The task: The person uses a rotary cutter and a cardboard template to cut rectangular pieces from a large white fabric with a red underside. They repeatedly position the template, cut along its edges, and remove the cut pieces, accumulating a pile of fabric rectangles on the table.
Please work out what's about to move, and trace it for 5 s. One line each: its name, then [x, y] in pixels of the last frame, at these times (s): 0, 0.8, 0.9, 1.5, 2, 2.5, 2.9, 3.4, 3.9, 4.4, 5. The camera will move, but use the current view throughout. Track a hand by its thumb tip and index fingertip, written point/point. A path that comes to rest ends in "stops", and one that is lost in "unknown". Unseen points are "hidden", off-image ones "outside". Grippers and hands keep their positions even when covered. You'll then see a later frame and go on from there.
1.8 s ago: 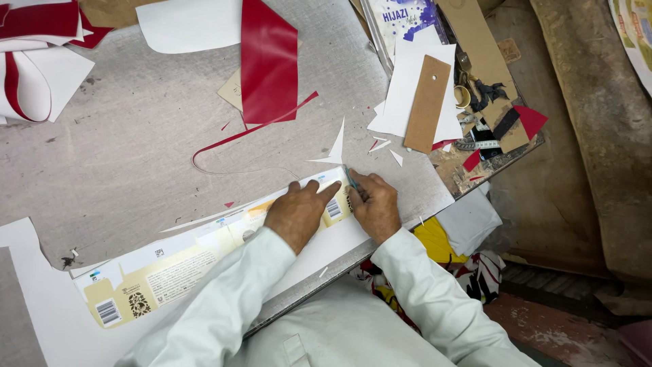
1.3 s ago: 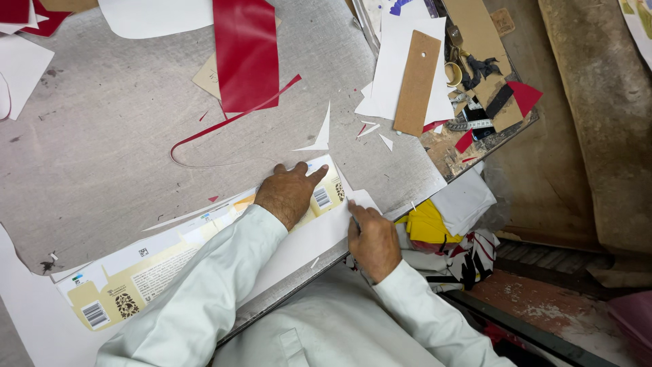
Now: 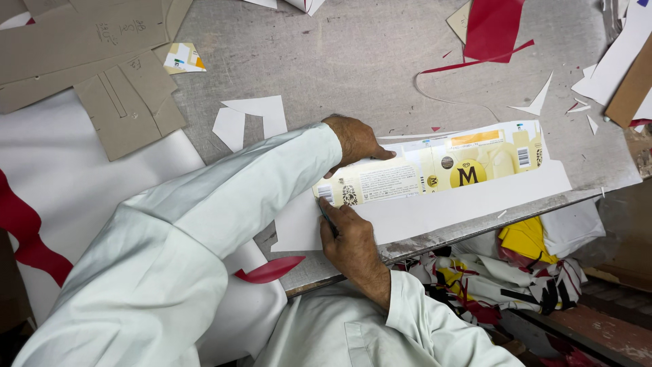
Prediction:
teal cutter knife: [328, 217] [432, 209] [447, 204] [562, 174] [598, 164] [633, 155] [632, 153] [588, 195] [644, 59] outside outside
printed ice-cream carton template: [430, 167] [427, 170] [429, 171] [424, 172] [420, 174] [419, 167] [417, 168] [411, 168] [431, 163] hidden hidden
left hand: [350, 169]/[386, 163] [385, 171]/[394, 165] [356, 166]/[397, 162] [428, 180]/[466, 150] [410, 176]/[453, 155] [488, 181]/[502, 150] [490, 184]/[503, 149] [489, 185]/[502, 146] [382, 189]/[380, 138] [316, 113]/[322, 100] [321, 131]/[297, 97]
right hand: [325, 222]/[322, 199] [375, 223]/[354, 207] [390, 217]/[369, 204] [455, 206]/[439, 192] [590, 168]/[574, 156] [526, 179]/[539, 159] [531, 179]/[540, 160] [519, 194]/[522, 180] [542, 108]/[552, 87] [485, 125]/[501, 102] [513, 137]/[520, 124]

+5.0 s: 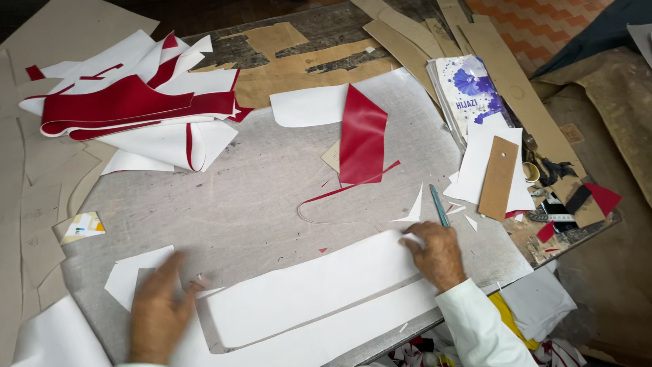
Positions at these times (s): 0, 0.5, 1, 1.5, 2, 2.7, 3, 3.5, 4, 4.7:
long white fabric panel with red underside: [311, 288] [355, 283] [355, 283] [355, 283] [357, 275] [269, 319] [313, 246] [312, 239] [357, 219] [273, 101]
long red fabric panel with white backing: [360, 127] [353, 126] [345, 357] [311, 240] [311, 233] [311, 233] [311, 233] [306, 212] [350, 187] [310, 72]
left hand: [204, 275]/[183, 248] [260, 318]/[236, 293] outside/[284, 358] [220, 273]/[198, 247] [260, 326]/[223, 299] [320, 335]/[293, 301] [233, 286]/[218, 272] [237, 269]/[217, 257] [317, 232]/[319, 222] [209, 92]/[211, 93]
right hand: [406, 244]/[409, 231] [361, 122]/[379, 88] outside/[380, 340] [429, 190]/[434, 172] [444, 235]/[459, 213] [289, 291]/[281, 275] [393, 177]/[398, 168] [403, 190]/[409, 182] [397, 188]/[404, 180] [390, 190]/[397, 181]

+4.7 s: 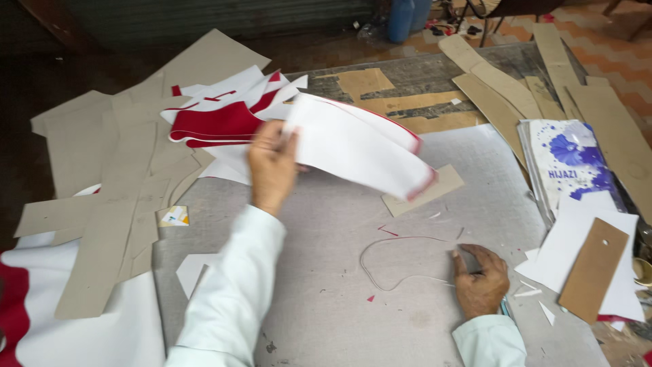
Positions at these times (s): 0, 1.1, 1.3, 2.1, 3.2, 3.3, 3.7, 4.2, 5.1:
long white fabric panel with red underside: [351, 148] [253, 139] stops
L-shaped white fabric sheet: [192, 273] outside outside [274, 322] [204, 327] [221, 323] stops
brown cardboard template with hole: [593, 270] [593, 270] [593, 270] [593, 270] [379, 299] [385, 296] [399, 297] [399, 293] [394, 293]
small beige template with handwriting: [428, 191] [428, 191] [428, 191] [428, 191] [428, 191] [428, 191] [428, 191] [416, 196] [125, 195]
thin red fabric trimming: [379, 243] [379, 243] [379, 243] [379, 243] [331, 232] [287, 212] stops
left hand: [298, 129]/[300, 130] [227, 332]/[211, 331] [215, 326]/[204, 330] unknown
right hand: [456, 252]/[466, 244] outside/[508, 364] [491, 358]/[503, 356] [450, 294]/[467, 287] [420, 315]/[397, 290] [422, 316]/[416, 284] [438, 309]/[443, 289] [427, 216]/[407, 179] [191, 216]/[200, 208]

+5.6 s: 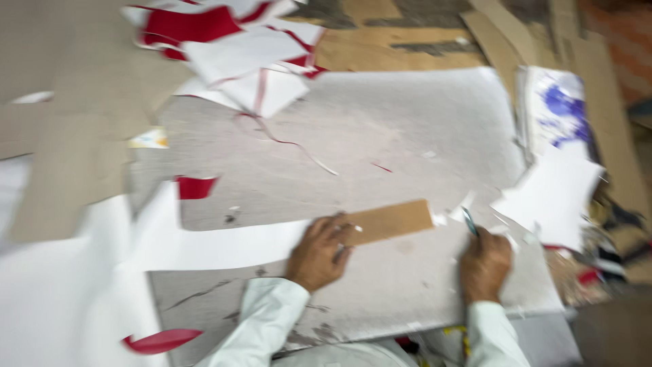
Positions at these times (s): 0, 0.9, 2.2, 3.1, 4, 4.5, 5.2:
teal cutter knife: [471, 223] [430, 256] [512, 224] [543, 196] [575, 179] [568, 176] [483, 162]
brown cardboard template with hole: [385, 222] [388, 225] [394, 267] [379, 304] stops
white fabric rectangle: hidden hidden [389, 224] [402, 238] [390, 194] [390, 198] [392, 154]
white fabric rectangle: hidden [569, 201] [569, 201] [484, 189] [403, 159] [418, 178] [421, 181]
white fabric rectangle: hidden hidden hidden [576, 201] [536, 185] [411, 142] [417, 129]
white fabric rectangle: hidden hidden hidden hidden hidden [588, 191] [421, 172]
left hand: [349, 249]/[351, 228] [353, 227]/[364, 211] [369, 281]/[385, 247] [390, 233]/[391, 220] [392, 162]/[393, 149] [396, 164]/[393, 151] [390, 136]/[386, 149]
right hand: [476, 237]/[479, 228] [429, 262]/[422, 255] [494, 226]/[510, 215] [504, 189]/[506, 179] [548, 172]/[547, 172] [537, 178]/[561, 174] [459, 164]/[467, 155]

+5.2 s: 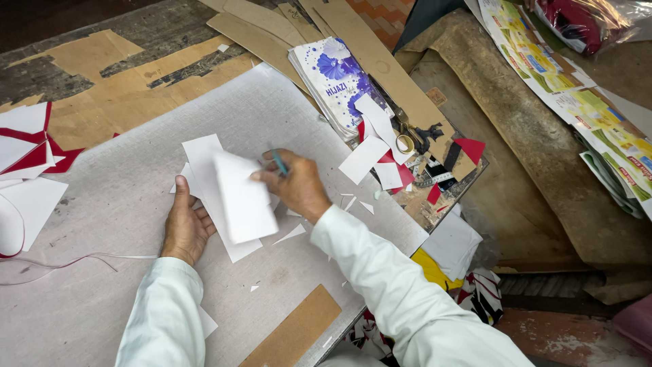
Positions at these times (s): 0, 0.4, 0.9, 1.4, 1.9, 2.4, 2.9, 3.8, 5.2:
teal cutter knife: [279, 163] [356, 156] [315, 115] [351, 120] [391, 126] [350, 129] [310, 230] [211, 282] [292, 282]
L-shaped white fabric sheet: [208, 323] [208, 323] [208, 323] [208, 323] [208, 323] [208, 323] [208, 323] outside outside
brown cardboard template with hole: [293, 330] [293, 330] [293, 330] [293, 330] [293, 330] [293, 330] [293, 330] [293, 330] [250, 278]
white fabric rectangle: [209, 194] [220, 199] [217, 198] [220, 198] [219, 196] [223, 198] [224, 178] [172, 143] [172, 143]
white fabric rectangle: [255, 200] [258, 201] [259, 202] [260, 201] hidden hidden hidden [224, 127] [224, 127]
white fabric rectangle: [206, 163] [203, 152] [204, 151] [203, 150] [202, 149] [196, 151] hidden hidden hidden
white fabric rectangle: [244, 196] [216, 204] [212, 177] [212, 175] [211, 173] [211, 173] hidden hidden hidden
white fabric rectangle with red underside: hidden hidden [383, 159] [383, 155] [383, 151] [326, 147] [228, 177] [167, 142] [167, 142]
left hand: [190, 181]/[206, 189] [221, 203]/[218, 191] [189, 184]/[200, 186] [205, 184]/[205, 189] [215, 200]/[213, 195] [209, 188]/[213, 189] [210, 161]/[205, 158] outside [229, 342]/[216, 312]
right hand: [272, 169]/[276, 156] [354, 170]/[354, 155] [311, 115]/[315, 103] [343, 119]/[344, 108] [367, 138]/[392, 128] [324, 135]/[330, 133] [293, 234]/[293, 233] [214, 299]/[208, 287] [284, 275]/[282, 257]

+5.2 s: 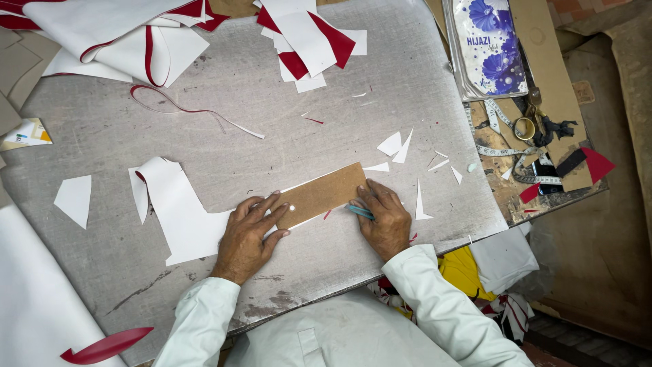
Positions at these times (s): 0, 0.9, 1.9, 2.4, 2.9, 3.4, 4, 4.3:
teal cutter knife: [360, 212] [278, 217] [346, 208] [364, 192] [383, 177] [401, 162] [398, 167] [263, 213]
brown cardboard template with hole: [318, 196] [336, 187] [327, 191] [312, 197] [320, 196] [330, 194] [277, 45] [277, 45]
white fabric rectangle: hidden hidden hidden hidden hidden [367, 177] [302, 43] [302, 43]
left hand: [288, 237]/[287, 207] [289, 196]/[319, 185] [291, 200]/[319, 188] [296, 231]/[306, 213] [298, 226]/[297, 209] [325, 217]/[315, 177] [221, 92]/[195, 59] [178, 178]/[144, 155]
right hand: [354, 204]/[360, 186] [274, 215]/[273, 192] [313, 223]/[294, 223] [315, 187]/[303, 180] [353, 174]/[338, 167] [392, 158]/[402, 142] [384, 164]/[389, 151] [263, 232]/[260, 200]

